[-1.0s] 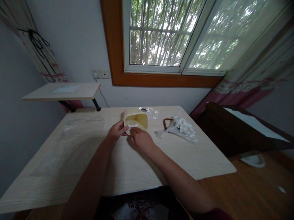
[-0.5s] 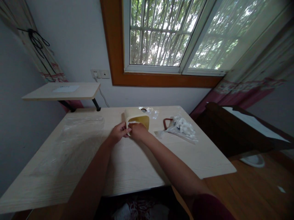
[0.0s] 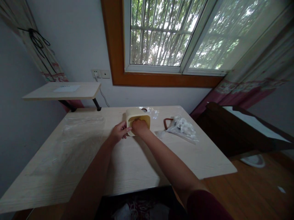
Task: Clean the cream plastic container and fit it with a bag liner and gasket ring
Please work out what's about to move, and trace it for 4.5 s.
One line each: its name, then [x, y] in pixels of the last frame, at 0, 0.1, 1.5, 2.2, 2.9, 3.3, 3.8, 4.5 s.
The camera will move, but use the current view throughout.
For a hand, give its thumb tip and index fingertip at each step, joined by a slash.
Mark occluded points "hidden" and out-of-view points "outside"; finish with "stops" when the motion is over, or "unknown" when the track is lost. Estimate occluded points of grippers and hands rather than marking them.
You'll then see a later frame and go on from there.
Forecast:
left hand: [131, 128]/[127, 130] [131, 128]/[127, 129] [123, 121]/[119, 120] [129, 127]/[125, 130] [132, 129]/[127, 133] [132, 129]/[127, 132] stops
right hand: [131, 127]/[134, 126] [130, 128]/[133, 127] [136, 135]/[136, 135] [136, 138]/[136, 134] [133, 128]/[134, 127] unknown

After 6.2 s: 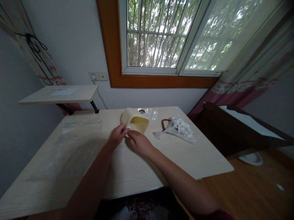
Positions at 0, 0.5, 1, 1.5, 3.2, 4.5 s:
small white wipe: [128, 131] [129, 134] [129, 134] [138, 128] hidden [131, 130]
left hand: [128, 129]/[124, 132] [128, 128]/[124, 132] [128, 128]/[123, 132] [127, 127]/[123, 131] [126, 126]/[126, 129] [122, 125]/[118, 121]
right hand: [131, 139]/[124, 133] [131, 133]/[127, 130] [130, 138]/[126, 136] [143, 128]/[140, 129] [124, 128]/[124, 131] [133, 134]/[131, 132]

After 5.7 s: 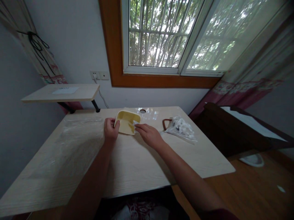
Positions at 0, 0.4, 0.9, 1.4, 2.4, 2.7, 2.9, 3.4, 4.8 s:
small white wipe: [136, 124] [137, 123] [129, 130] [125, 130] [124, 134] [123, 133] hidden hidden [132, 132]
left hand: [118, 121]/[115, 121] [119, 122]/[116, 126] [121, 122]/[118, 127] [123, 123]/[119, 128] [121, 123]/[118, 128] stops
right hand: [140, 132]/[135, 129] [141, 131]/[136, 127] [130, 136]/[130, 133] [124, 131]/[124, 131] [129, 136]/[123, 134] [126, 135]/[123, 134] [122, 130]/[122, 126] [120, 125]/[123, 123] [133, 135]/[133, 131]

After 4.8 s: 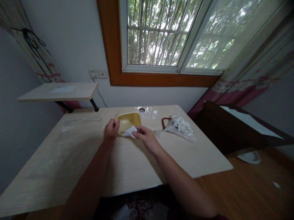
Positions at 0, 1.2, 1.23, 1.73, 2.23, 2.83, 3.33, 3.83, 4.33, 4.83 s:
small white wipe: [130, 131] [150, 125] [150, 125] [151, 124] [150, 123] [149, 123] [147, 129] [146, 130] [144, 133] [144, 137]
right hand: [132, 134]/[132, 129] [153, 126]/[153, 124] [154, 125]/[154, 124] [155, 126]/[153, 121] [151, 127]/[152, 124] [156, 122]/[155, 123] [152, 126]/[150, 124] [149, 127]/[150, 126] [146, 129]/[147, 129] [149, 133]/[147, 133]

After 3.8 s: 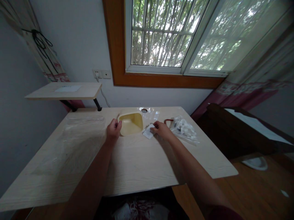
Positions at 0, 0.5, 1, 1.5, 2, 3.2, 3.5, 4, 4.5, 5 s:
cream plastic container: [130, 123] [130, 123] [130, 124] [129, 123] [129, 122] [127, 115] [127, 116] [126, 119] stops
small white wipe: [148, 131] [147, 134] [146, 138] [146, 137] [146, 140] [148, 138] [147, 138] [145, 140] [145, 140] [140, 143]
left hand: [120, 122]/[117, 127] [120, 121]/[117, 127] [120, 122]/[117, 127] [120, 121]/[116, 127] [118, 120]/[115, 126] [118, 112]/[115, 118] [118, 110]/[116, 115] [115, 108]/[114, 114] [113, 128]/[110, 131] [129, 146]/[133, 143]
right hand: [152, 129]/[153, 127] [149, 130]/[149, 130] [151, 135]/[149, 134] [150, 146]/[145, 143] [151, 138]/[149, 138] [153, 139]/[150, 137] [152, 140]/[149, 138] [149, 140]/[148, 137] [149, 140]/[149, 139] [145, 147]/[143, 145]

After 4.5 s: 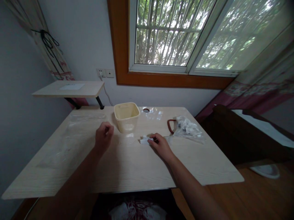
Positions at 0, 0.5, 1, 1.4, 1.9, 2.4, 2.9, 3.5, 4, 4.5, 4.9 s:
small white wipe: [145, 140] [140, 142] [140, 144] [140, 145] [141, 145] [139, 148] [139, 145] [139, 140] stops
left hand: [113, 127]/[110, 130] [129, 145]/[133, 142] [134, 148]/[136, 145] [135, 147]/[136, 145] [134, 149]/[136, 148] [132, 148]/[134, 146] [130, 148]/[132, 146] [134, 148]/[134, 144] [135, 146]/[134, 146] [133, 144]/[133, 146] [132, 143]/[133, 143]
right hand: [149, 140]/[150, 139] [145, 147]/[143, 145] [142, 152]/[142, 146] [143, 150]/[142, 147] [142, 140]/[139, 132] [143, 144]/[143, 142] [144, 140]/[145, 140] [145, 137]/[147, 138] stops

